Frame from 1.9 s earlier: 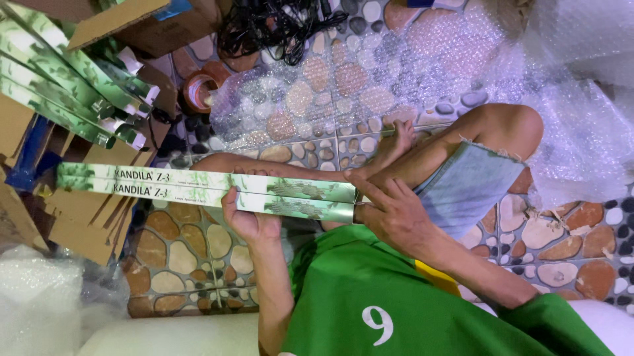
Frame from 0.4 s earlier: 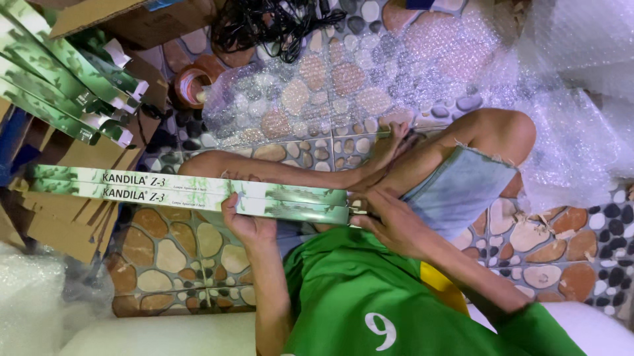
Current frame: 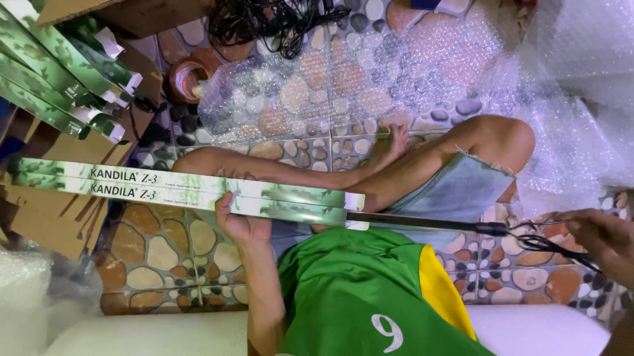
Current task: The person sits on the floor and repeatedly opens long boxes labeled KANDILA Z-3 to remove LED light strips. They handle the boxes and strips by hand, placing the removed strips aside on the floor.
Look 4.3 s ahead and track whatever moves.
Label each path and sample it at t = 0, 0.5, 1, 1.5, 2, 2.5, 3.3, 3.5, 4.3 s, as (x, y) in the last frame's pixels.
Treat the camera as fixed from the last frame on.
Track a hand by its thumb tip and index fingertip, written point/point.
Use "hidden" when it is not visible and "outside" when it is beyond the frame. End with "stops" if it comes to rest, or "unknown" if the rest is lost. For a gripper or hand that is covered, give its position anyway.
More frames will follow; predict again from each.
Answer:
first pair of green-and-white KANDILA Z-3 boxes: (183, 191) (134, 255) (106, 237) (154, 199) (156, 208) (145, 223) (148, 219) (150, 217) (135, 232)
black LED light strip with cord: (421, 222) (418, 212) outside outside hidden hidden hidden hidden hidden
left hand: (231, 202)/(223, 182) (152, 258)/(144, 230) (129, 235)/(113, 220) (179, 201)/(173, 178) (181, 219)/(174, 186) (163, 236)/(158, 196) (171, 235)/(167, 196) (172, 235)/(169, 198) (148, 245)/(146, 219)
right hand: (563, 233)/(548, 228) (502, 211)/(503, 206) outside outside (307, 209)/(305, 202) (319, 237)/(305, 241) (294, 227)/(305, 218) (291, 223)/(302, 219) unknown

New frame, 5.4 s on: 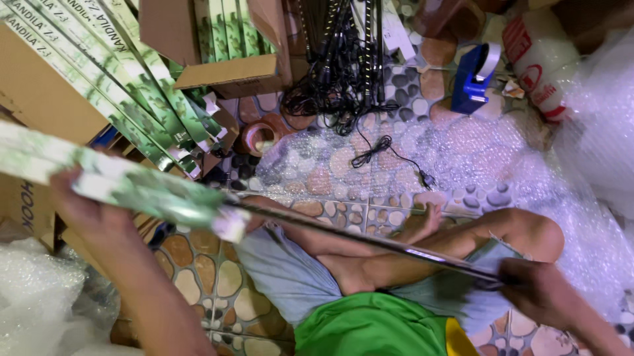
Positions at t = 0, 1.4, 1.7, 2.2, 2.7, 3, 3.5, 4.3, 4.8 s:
first pair of green-and-white KANDILA Z-3 boxes: (99, 178) (142, 67) stops
second pair of green-and-white KANDILA Z-3 boxes: (248, 25) outside (249, 4) (237, 39) (279, 137) (243, 137) (155, 185) (188, 213) (192, 217)
left hand: (83, 176)/(77, 164) (217, 180)/(193, 183) (228, 189)/(212, 189) (243, 180)/(242, 176) (302, 165)/(292, 144) (260, 196)/(252, 167) (164, 181)/(173, 170) (151, 196)/(157, 182) (170, 207)/(174, 197)
right hand: (505, 297)/(508, 294) (217, 48)/(247, 9) (236, 54)/(256, 8) (270, 127)/(279, 84) (377, 297)/(392, 249) (397, 256)/(393, 227) (372, 263)/(366, 246) (391, 273)/(382, 247) (387, 274)/(380, 249)

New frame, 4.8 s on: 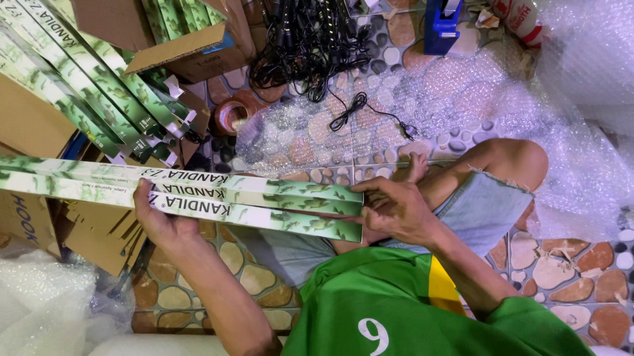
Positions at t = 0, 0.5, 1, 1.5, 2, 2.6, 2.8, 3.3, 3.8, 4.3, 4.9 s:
second pair of green-and-white KANDILA Z-3 boxes: (163, 193) (176, 199) (179, 202) (180, 203) (183, 201) (182, 211) (148, 214) (205, 208) (261, 216) (265, 217) (254, 217)
left hand: (145, 189)/(150, 180) (159, 192)/(166, 185) (147, 198)/(155, 191) (158, 199)/(165, 191) (164, 199)/(173, 190) (163, 203)/(172, 193) (143, 218)/(151, 206) (230, 202)/(238, 191) (317, 238)/(306, 200) (333, 210)/(350, 193) (329, 211)/(343, 192)
right hand: (364, 218)/(353, 195) (371, 204)/(359, 200) (354, 237)/(355, 228) (357, 221)/(361, 192) (360, 210)/(356, 190) (352, 236)/(341, 207) (354, 272)/(337, 237) (428, 146)/(411, 130) (402, 180)/(396, 170) (415, 205)/(403, 192) (406, 204)/(399, 188)

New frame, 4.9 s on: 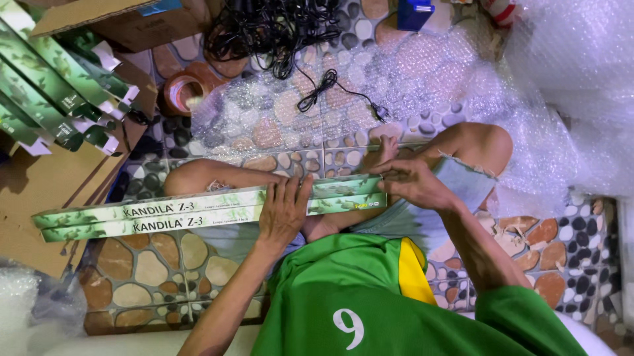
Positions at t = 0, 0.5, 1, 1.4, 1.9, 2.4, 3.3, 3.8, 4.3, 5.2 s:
second pair of green-and-white KANDILA Z-3 boxes: (213, 210) (217, 205) (228, 211) (231, 209) (227, 210) (228, 209) (228, 214) (223, 215) (214, 220) (106, 196)
black LED light strip with cord: hidden hidden hidden hidden hidden hidden hidden hidden (410, 190) (401, 100)
left hand: (296, 200)/(311, 180) (293, 203)/(307, 180) (298, 212)/(304, 179) (291, 207)/(303, 179) (289, 204)/(299, 177) (287, 206)/(295, 178) (279, 218)/(287, 183) (277, 226)/(285, 183) (287, 225)/(293, 184) (165, 192)/(133, 154)
right hand: (377, 190)/(369, 174) (382, 210)/(392, 205) (384, 195)/(386, 193) (386, 199)/(383, 198) (378, 202)/(381, 193) (383, 200)/(383, 198) (369, 204)/(380, 179) (369, 210)/(384, 192) outside (543, 39)/(562, 62)

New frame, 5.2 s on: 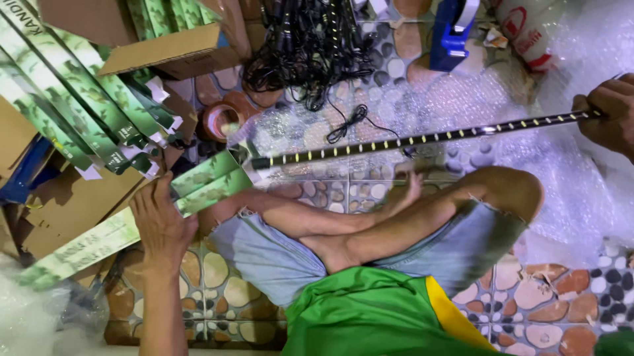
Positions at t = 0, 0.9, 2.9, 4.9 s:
second pair of green-and-white KANDILA Z-3 boxes: (139, 220) (206, 229) (217, 248) hidden
black LED light strip with cord: hidden hidden (537, 215) (455, 116)
left hand: (191, 216)/(167, 181) (262, 227)/(245, 187) (260, 255)/(274, 226) (322, 234)/(322, 219)

